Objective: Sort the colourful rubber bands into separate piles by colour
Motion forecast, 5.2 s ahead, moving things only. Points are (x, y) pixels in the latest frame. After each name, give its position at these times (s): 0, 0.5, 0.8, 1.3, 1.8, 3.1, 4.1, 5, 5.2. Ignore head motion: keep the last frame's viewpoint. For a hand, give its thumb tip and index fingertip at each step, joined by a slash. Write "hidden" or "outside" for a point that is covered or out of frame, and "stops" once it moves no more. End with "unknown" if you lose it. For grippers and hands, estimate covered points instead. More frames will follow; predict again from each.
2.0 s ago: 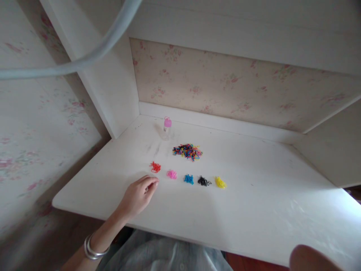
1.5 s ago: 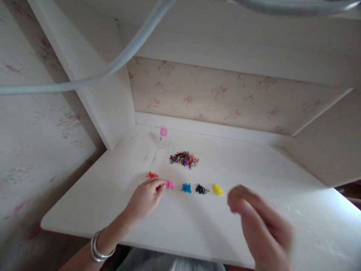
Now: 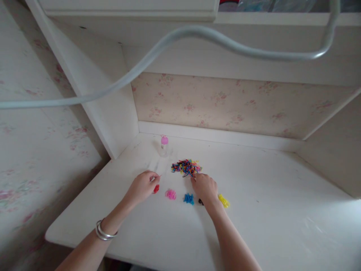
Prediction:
red rubber band: (160, 176) (151, 184) hidden hidden hidden hidden hidden hidden hidden
pink rubber band: hidden hidden (196, 179) (196, 181) (179, 183) hidden hidden hidden hidden
blue rubber band: hidden hidden (195, 178) (195, 178) (195, 178) (195, 178) (187, 191) hidden hidden
left hand: (158, 177)/(159, 180) (149, 186)/(151, 189) (142, 198)/(144, 198) (143, 200)/(146, 200) (143, 201)/(146, 202) (197, 195)/(194, 195) (185, 191)/(184, 194) (156, 194)/(160, 192) (158, 194)/(160, 194)
right hand: (193, 177)/(195, 180) (195, 177)/(195, 181) (200, 181)/(199, 185) (200, 182)/(199, 186) (182, 185)/(182, 192) (204, 221)/(199, 222) (206, 222)/(199, 225) (202, 222)/(197, 223) (202, 223)/(197, 223)

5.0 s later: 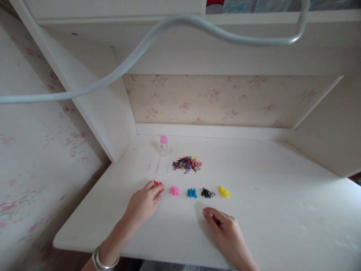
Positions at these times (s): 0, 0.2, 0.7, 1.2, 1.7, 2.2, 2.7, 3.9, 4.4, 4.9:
pink rubber band: hidden hidden hidden (188, 174) (178, 183) (177, 190) hidden hidden hidden hidden
yellow rubber band: hidden hidden hidden hidden hidden hidden hidden (178, 164) (198, 174) (225, 188)
left hand: (160, 191)/(164, 189) (162, 192)/(164, 192) (157, 196)/(159, 194) (152, 207)/(154, 206) (152, 206)/(155, 207) (152, 207)/(155, 207) (161, 196)/(163, 200) (178, 164)/(177, 166) (217, 184)/(215, 187) (220, 184)/(219, 189)
right hand: (206, 213)/(202, 214) (206, 213)/(201, 214) (196, 183)/(195, 186) (189, 173)/(190, 176) (184, 185)/(185, 193) (182, 192)/(183, 199) (204, 213)/(199, 215) (205, 214)/(199, 217) (205, 215)/(201, 223) (206, 217)/(202, 225)

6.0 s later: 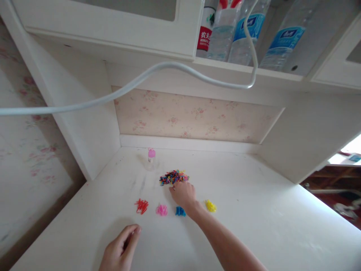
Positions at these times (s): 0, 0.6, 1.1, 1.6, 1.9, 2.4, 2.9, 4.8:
black rubber band: hidden hidden (185, 193) (200, 206) (201, 208) (200, 205) (199, 205) hidden
left hand: (140, 230)/(140, 233) (143, 230)/(144, 232) (143, 232)/(145, 231) (144, 232)/(146, 232) (145, 233)/(146, 232) (145, 234)/(146, 233) (145, 234)/(147, 237) (161, 190)/(160, 191)
right hand: (173, 188)/(175, 190) (174, 185)/(175, 185) (189, 194)/(190, 203) (203, 211)/(200, 216) (204, 213)/(202, 218) (206, 216)/(203, 219) (206, 209)/(201, 206) unknown

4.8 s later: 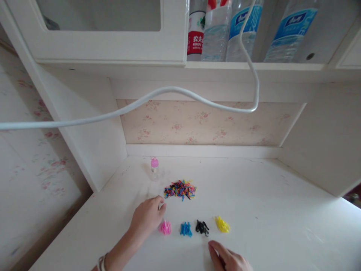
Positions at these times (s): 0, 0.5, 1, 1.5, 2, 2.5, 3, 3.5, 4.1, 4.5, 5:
black rubber band: hidden (166, 193) (187, 205) (206, 225) hidden hidden hidden hidden hidden hidden hidden
blue rubber band: hidden hidden hidden hidden hidden (182, 198) (182, 198) (185, 219) hidden hidden hidden
left hand: (163, 203)/(163, 204) (164, 197)/(164, 200) (185, 203)/(186, 210) (205, 227)/(203, 233) (164, 238)/(155, 255) (142, 250)/outside (143, 255)/outside (145, 256)/outside (151, 249)/outside (163, 207)/(164, 206) (164, 196)/(164, 199)

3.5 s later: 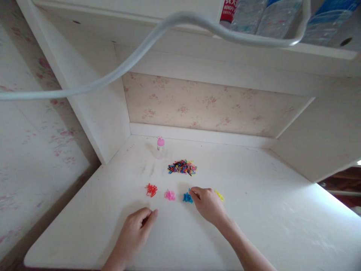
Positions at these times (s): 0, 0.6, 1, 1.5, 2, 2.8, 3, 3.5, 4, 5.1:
blue rubber band: hidden hidden (172, 173) (172, 172) (173, 173) (190, 198) hidden hidden hidden hidden
left hand: (156, 214)/(146, 228) (161, 209)/(153, 225) (170, 179)/(170, 179) (170, 171)/(169, 174) (171, 175)/(170, 176) (189, 200)/(189, 205) (179, 212)/(175, 223) (174, 216)/(164, 230) (174, 206)/(169, 220) (161, 172)/(162, 174)
right hand: (194, 191)/(193, 200) (214, 209)/(209, 211) (216, 213)/(211, 216) (217, 215)/(211, 216) (215, 215)/(210, 216) (213, 214)/(208, 216) (213, 214)/(208, 216) (211, 214)/(207, 216) stops

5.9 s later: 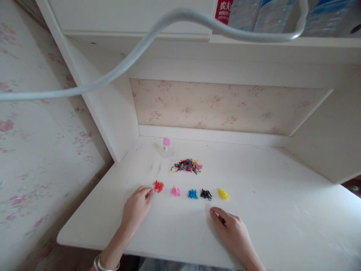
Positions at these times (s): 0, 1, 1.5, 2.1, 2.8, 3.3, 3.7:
yellow rubber band: (173, 171) (173, 170) (209, 184) (229, 195) hidden hidden hidden
left hand: (152, 191)/(153, 192) (152, 198)/(153, 199) (152, 200)/(154, 198) (155, 200)/(156, 200) stops
right hand: (214, 212)/(209, 213) (176, 172)/(176, 173) (212, 185)/(209, 188) (233, 197)/(229, 197) (232, 199)/(228, 198) (231, 199)/(228, 198) (209, 179)/(206, 181)

